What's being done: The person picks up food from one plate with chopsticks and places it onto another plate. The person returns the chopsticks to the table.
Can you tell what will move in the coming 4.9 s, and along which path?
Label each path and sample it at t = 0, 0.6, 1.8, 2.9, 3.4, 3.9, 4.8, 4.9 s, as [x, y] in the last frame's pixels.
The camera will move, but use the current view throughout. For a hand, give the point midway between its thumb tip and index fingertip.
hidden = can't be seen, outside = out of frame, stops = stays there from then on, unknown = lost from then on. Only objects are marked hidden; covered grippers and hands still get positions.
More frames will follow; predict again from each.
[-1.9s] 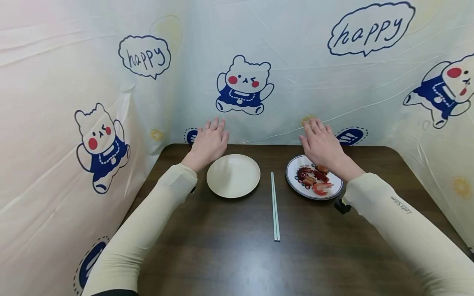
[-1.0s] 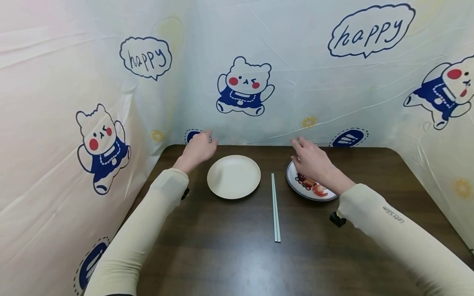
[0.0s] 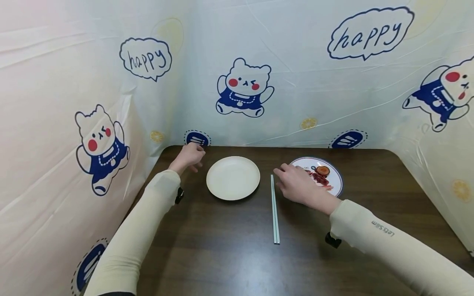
pair of pale green chopsticks: [274, 208] [274, 208] [274, 208] [274, 209] [273, 210] [271, 213] [266, 216] [265, 216]
left hand: [197, 152] [197, 161] [202, 172] stops
right hand: [271, 178] [268, 193] [269, 206] [272, 212] [271, 213] [267, 218] [261, 223] [261, 222]

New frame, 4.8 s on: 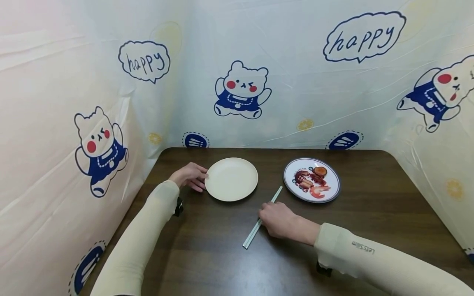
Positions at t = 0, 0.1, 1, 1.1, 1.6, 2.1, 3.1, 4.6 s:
right hand: [260, 223] [259, 222] [256, 222] [255, 223] [245, 222] [247, 224] [245, 226] [247, 229]

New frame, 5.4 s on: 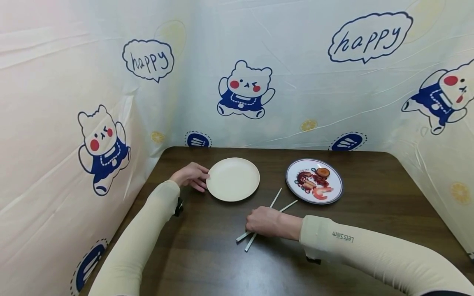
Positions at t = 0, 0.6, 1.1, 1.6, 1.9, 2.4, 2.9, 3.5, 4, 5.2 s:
pair of pale green chopsticks: [266, 220] [264, 220] [261, 220] [260, 213] [259, 208] [261, 199] [266, 187] [273, 186] [280, 186] [283, 190]
right hand: [250, 231] [246, 232] [243, 230] [244, 220] [244, 215] [248, 205] [256, 189] [263, 184] [269, 184] [266, 189]

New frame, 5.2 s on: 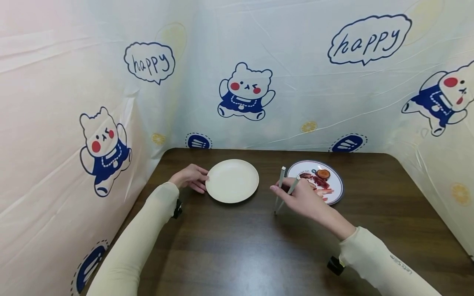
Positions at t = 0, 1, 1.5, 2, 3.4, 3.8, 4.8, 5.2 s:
pair of pale green chopsticks: [284, 192] [286, 194] [286, 197] [294, 191] [300, 178] [299, 175] [306, 169] [311, 166]
right hand: [266, 190] [270, 191] [270, 192] [278, 186] [289, 167] [290, 165] [297, 159] [303, 155]

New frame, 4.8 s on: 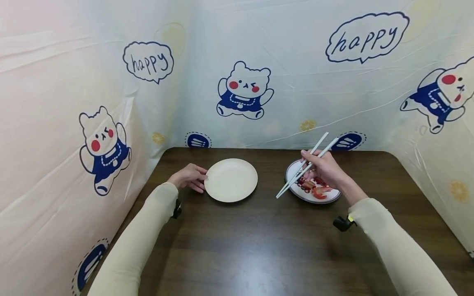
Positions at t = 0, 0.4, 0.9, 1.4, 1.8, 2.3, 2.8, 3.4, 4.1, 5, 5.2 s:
pair of pale green chopsticks: [304, 167] [310, 164] [315, 161] [324, 158] [331, 160] [338, 161] [344, 163] [354, 167] [357, 170] [353, 168] [352, 168]
right hand: [296, 157] [302, 154] [307, 151] [316, 149] [325, 151] [332, 152] [337, 154] [346, 159] [349, 162] [342, 161] [341, 161]

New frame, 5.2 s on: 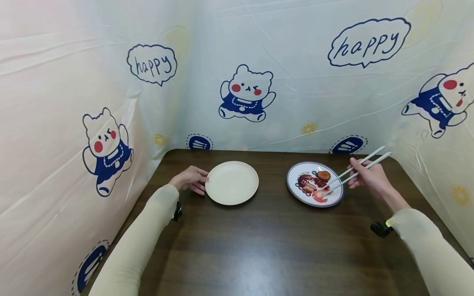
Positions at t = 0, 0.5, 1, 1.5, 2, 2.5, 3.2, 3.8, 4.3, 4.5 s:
orange-pink shrimp: [320, 196] [320, 196] [318, 197] [319, 196] [319, 194] [320, 191] [322, 187] [321, 185] stops

